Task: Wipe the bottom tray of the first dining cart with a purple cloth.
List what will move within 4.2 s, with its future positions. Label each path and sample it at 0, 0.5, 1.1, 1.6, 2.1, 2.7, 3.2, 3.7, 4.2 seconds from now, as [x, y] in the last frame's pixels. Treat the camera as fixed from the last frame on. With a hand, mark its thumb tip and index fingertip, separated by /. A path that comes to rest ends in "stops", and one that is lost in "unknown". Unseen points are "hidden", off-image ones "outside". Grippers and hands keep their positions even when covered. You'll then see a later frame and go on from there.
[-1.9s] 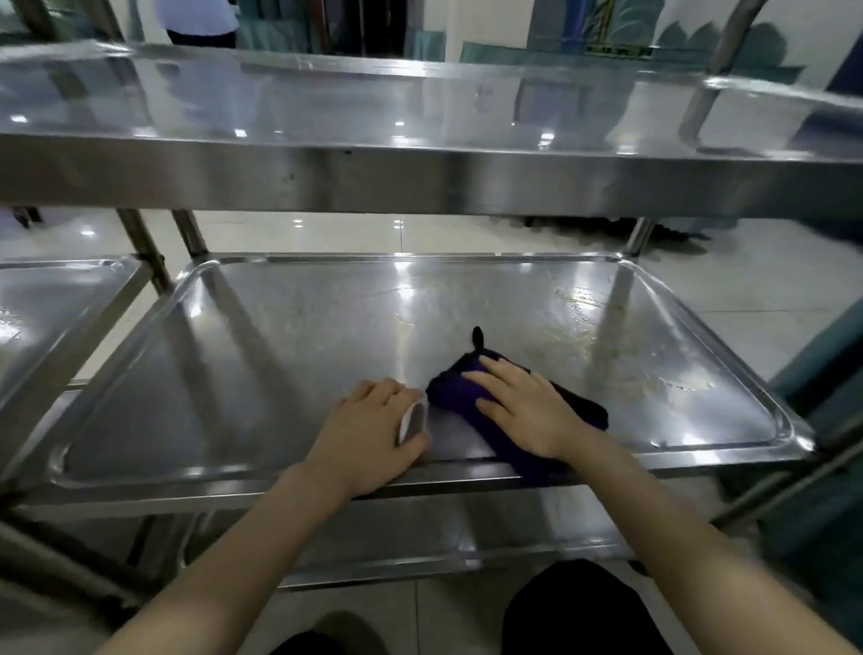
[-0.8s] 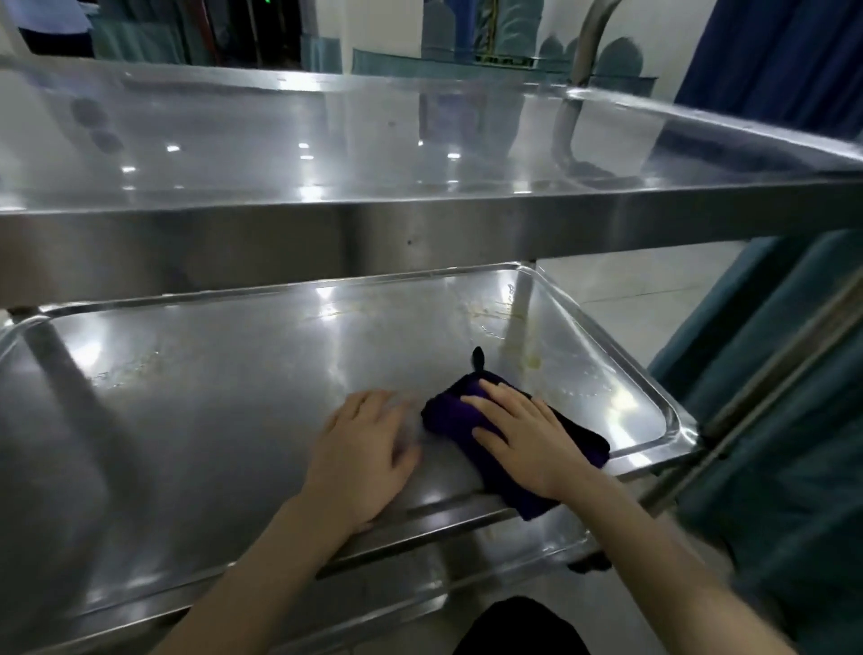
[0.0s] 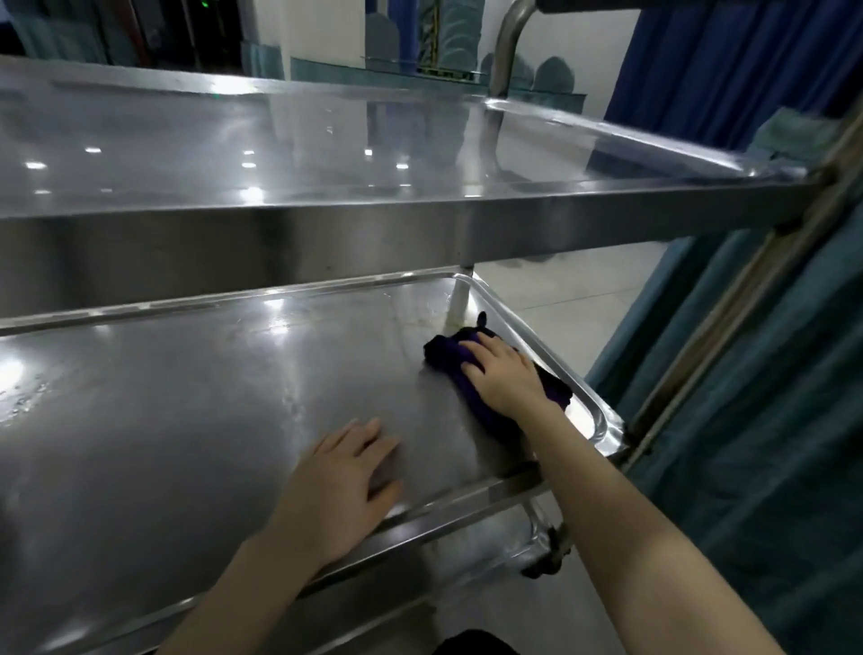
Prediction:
purple cloth with black trim: [492, 378] [532, 406] [550, 391] [452, 385] [424, 402] [416, 439] [356, 460] [444, 410] [463, 400]
left hand: [402, 483]/[399, 431] [393, 481]/[387, 454] [396, 483]/[388, 455] [369, 473]/[364, 465] [322, 497]/[322, 468] [313, 502]/[323, 473] [249, 515]/[266, 471] [165, 541]/[195, 505] [63, 572]/[96, 527]
right hand: [466, 360]/[463, 339] [502, 387]/[493, 363] [522, 375]/[522, 350] [427, 374]/[422, 349] [396, 392]/[391, 367] [388, 427]/[382, 396] [319, 454]/[327, 408] [412, 394]/[426, 365] [437, 380]/[445, 356]

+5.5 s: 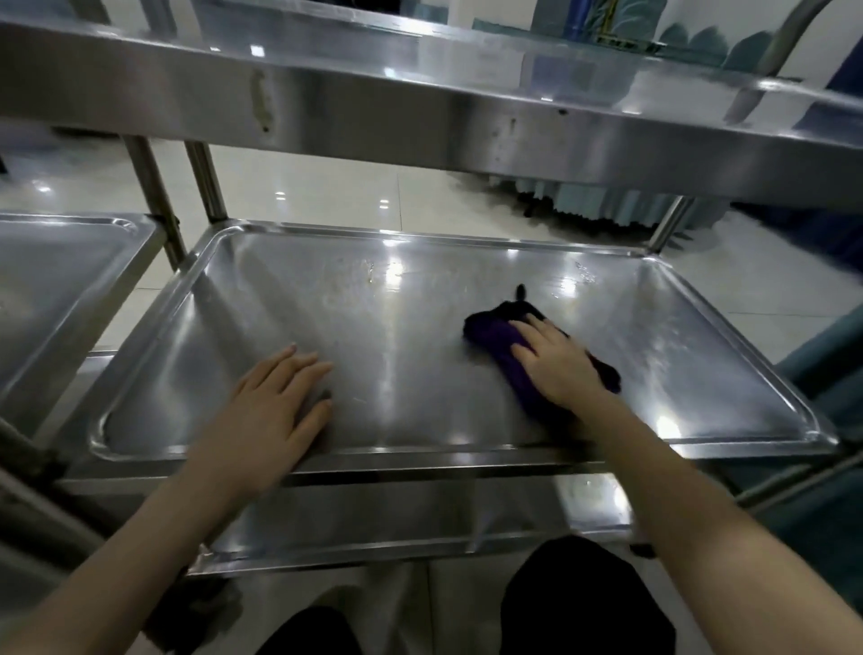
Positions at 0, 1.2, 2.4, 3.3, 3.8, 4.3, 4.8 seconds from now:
purple cloth with black trim: [534, 359] [385, 425] [411, 342] [270, 318] [225, 409] [521, 428] [417, 458]
left hand: [327, 400]/[329, 365] [283, 382]/[279, 343] [178, 367]/[141, 308] [142, 357]/[105, 302] [124, 355]/[115, 305] [164, 372]/[160, 340] [266, 471]/[264, 435]
right hand: [517, 345]/[515, 322] [359, 417]/[352, 382] [378, 329]/[377, 304] [237, 312]/[230, 292] [159, 417]/[139, 401] [494, 417]/[487, 386] [396, 498]/[376, 447]

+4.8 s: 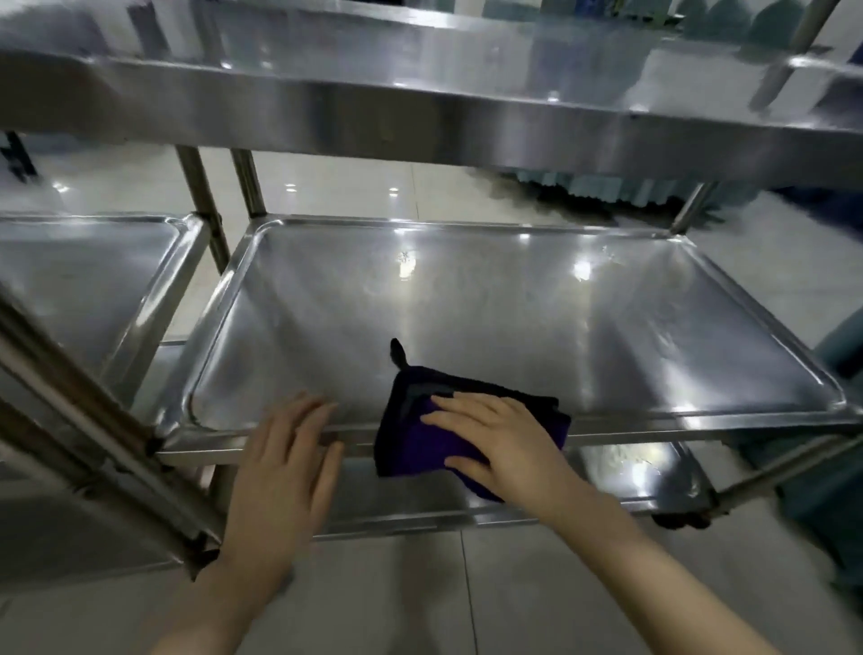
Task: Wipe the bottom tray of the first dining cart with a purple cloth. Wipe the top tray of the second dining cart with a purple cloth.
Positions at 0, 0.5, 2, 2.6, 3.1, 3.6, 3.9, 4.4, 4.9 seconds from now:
purple cloth with black trim: [467, 431] outside outside outside outside outside outside outside outside
left hand: [337, 442]/[330, 411] [849, 382]/[695, 340] outside outside outside outside outside outside outside
right hand: [449, 466]/[428, 421] outside outside outside outside outside outside outside outside

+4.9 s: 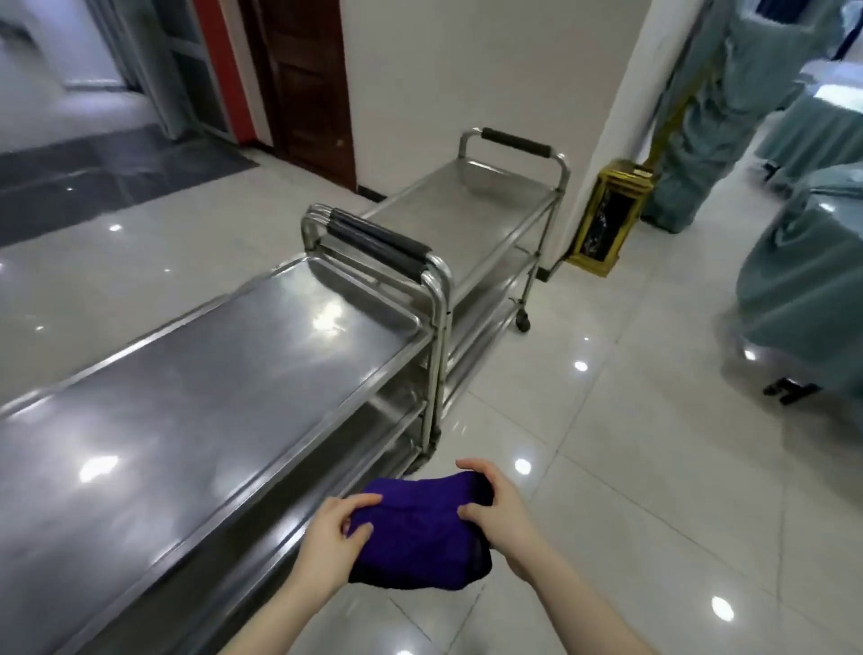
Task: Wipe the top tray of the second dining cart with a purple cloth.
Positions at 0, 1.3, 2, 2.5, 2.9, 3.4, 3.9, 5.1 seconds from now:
purple cloth with black trim: [419, 532] [237, 566] [188, 538] [153, 559] [143, 607] [128, 640] [180, 618] [225, 494]
left hand: [368, 533]/[384, 505] [213, 612]/[201, 606] outside [173, 651]/outside [170, 652]/outside [170, 654]/outside [181, 653]/outside [195, 580]/[172, 571]
right hand: [463, 512]/[454, 464] [257, 525]/[237, 515] [155, 566]/[136, 549] [118, 594]/[96, 579] [120, 644]/[84, 645] outside outside [195, 518]/[181, 500]

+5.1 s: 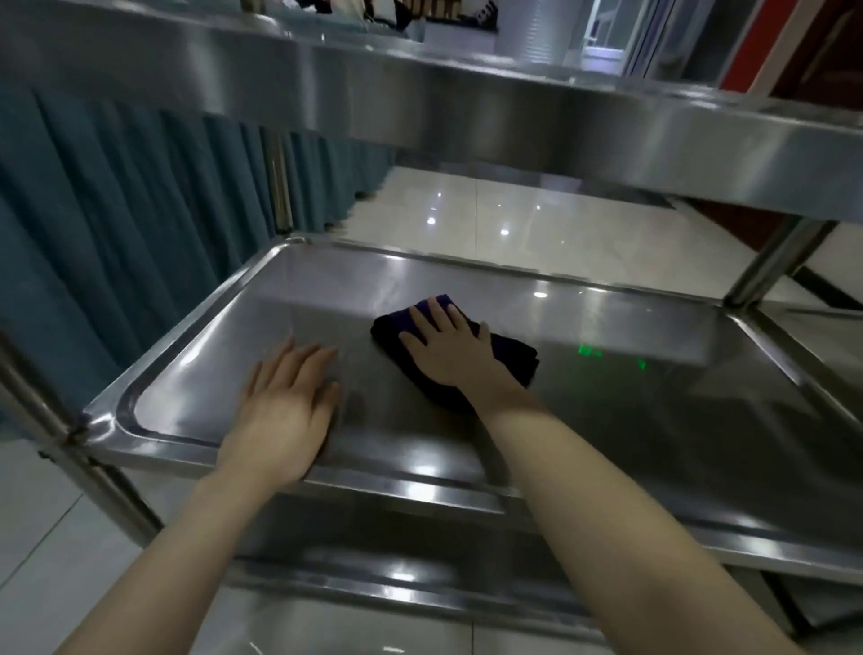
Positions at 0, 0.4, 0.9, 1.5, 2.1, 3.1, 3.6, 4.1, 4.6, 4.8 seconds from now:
purple cloth with black trim: [453, 351] [485, 380] [541, 430] [617, 432] [663, 439] [748, 471] [758, 409] [788, 407] [854, 483] [796, 407]
left hand: [333, 382]/[330, 353] [361, 401]/[365, 365] [381, 404]/[385, 374] [546, 436]/[540, 393] [559, 451]/[550, 424] [580, 454]/[553, 427] [705, 487]/[671, 433] [702, 492]/[654, 446] [711, 491]/[661, 438] [702, 491]/[658, 439]
right hand: [404, 335]/[412, 309] [436, 361]/[438, 327] [488, 412]/[486, 366] [569, 402]/[571, 365] [612, 410]/[613, 373] [696, 443]/[688, 400] [715, 381]/[720, 356] [745, 374]/[753, 354] [795, 436]/[803, 407] [755, 378]/[763, 359]

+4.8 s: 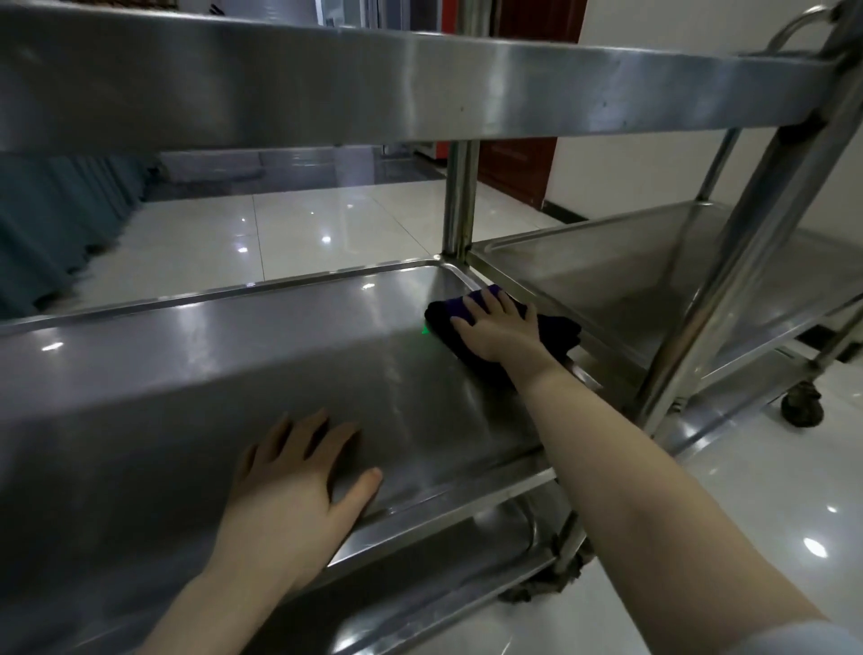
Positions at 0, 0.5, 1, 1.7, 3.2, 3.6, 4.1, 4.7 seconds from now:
purple cloth with black trim: [498, 332] [438, 401] [482, 436] [515, 459] [407, 374] [286, 387] [139, 473] [262, 506]
left hand: [373, 478]/[356, 430] [360, 460]/[341, 402] [343, 459]/[309, 425] [135, 551]/[153, 471] [49, 574]/[108, 520] outside outside outside
right hand: [457, 320]/[467, 298] [388, 407]/[384, 365] [433, 441]/[427, 390] [464, 444]/[468, 397] [349, 354]/[372, 326] [225, 377]/[241, 341] [42, 469]/[82, 410] [185, 487]/[222, 424]

